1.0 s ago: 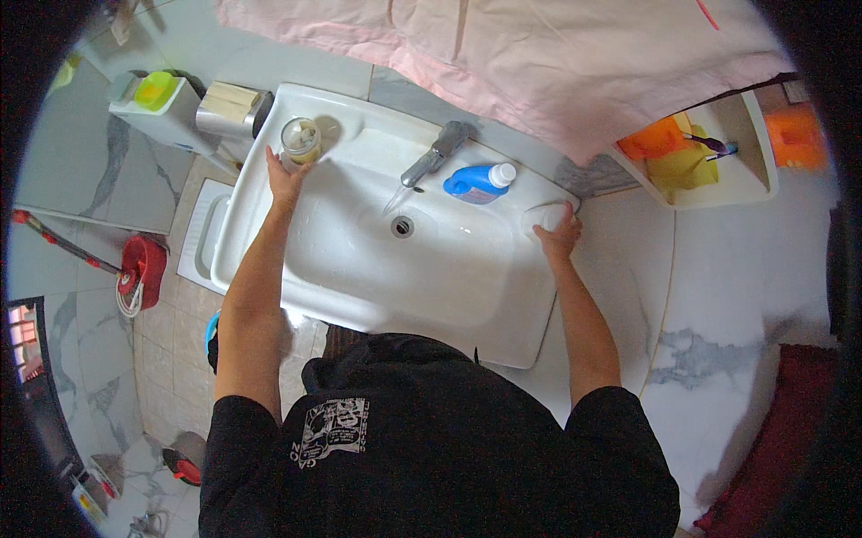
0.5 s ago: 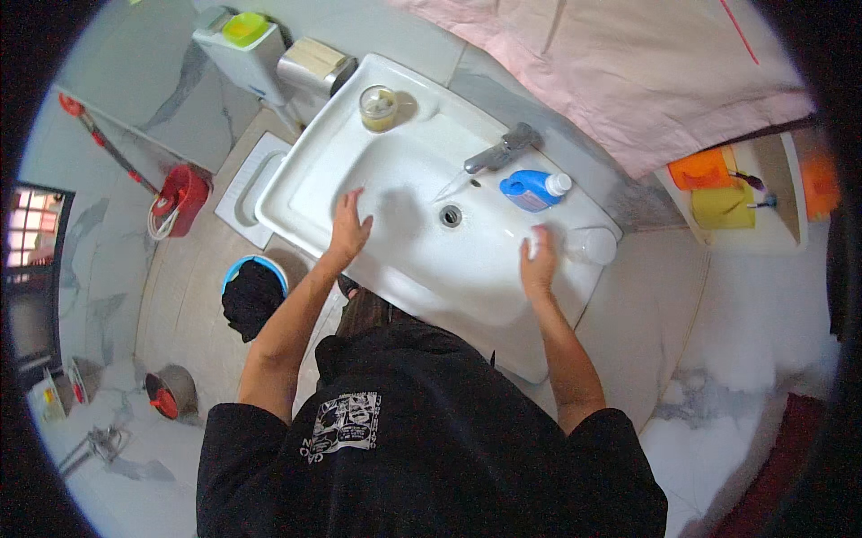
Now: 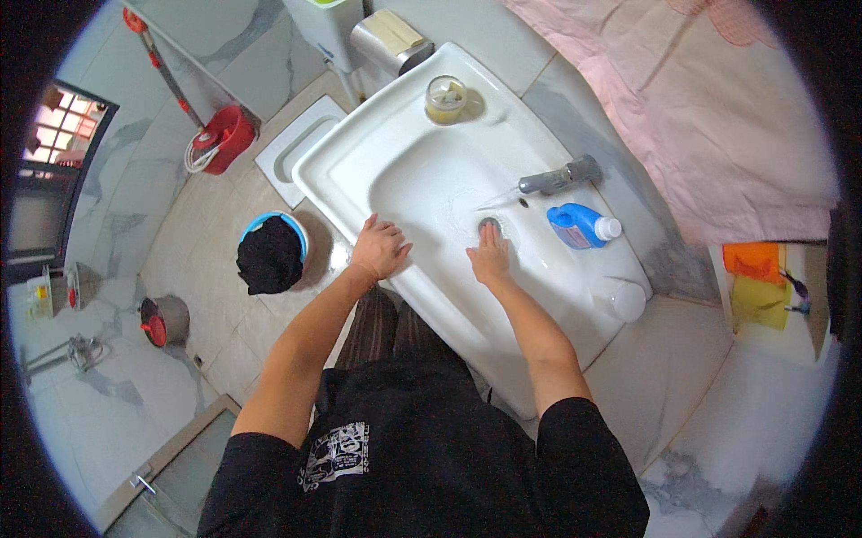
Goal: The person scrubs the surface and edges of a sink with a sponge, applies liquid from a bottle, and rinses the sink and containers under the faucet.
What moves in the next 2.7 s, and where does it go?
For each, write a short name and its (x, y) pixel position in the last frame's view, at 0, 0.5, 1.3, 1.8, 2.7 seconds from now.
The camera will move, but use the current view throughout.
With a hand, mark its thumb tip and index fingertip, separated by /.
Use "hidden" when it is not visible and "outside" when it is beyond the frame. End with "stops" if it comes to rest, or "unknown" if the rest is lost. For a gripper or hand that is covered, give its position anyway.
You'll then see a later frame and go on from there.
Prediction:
left hand: (406, 249)/(399, 242) (406, 248)/(396, 249) (374, 260)/(374, 236) (257, 304)/(250, 287) (257, 292)/(251, 292)
right hand: (466, 250)/(483, 226) (470, 245)/(486, 228) (441, 268)/(451, 253) (367, 275)/(367, 249) (314, 238)/(316, 230)

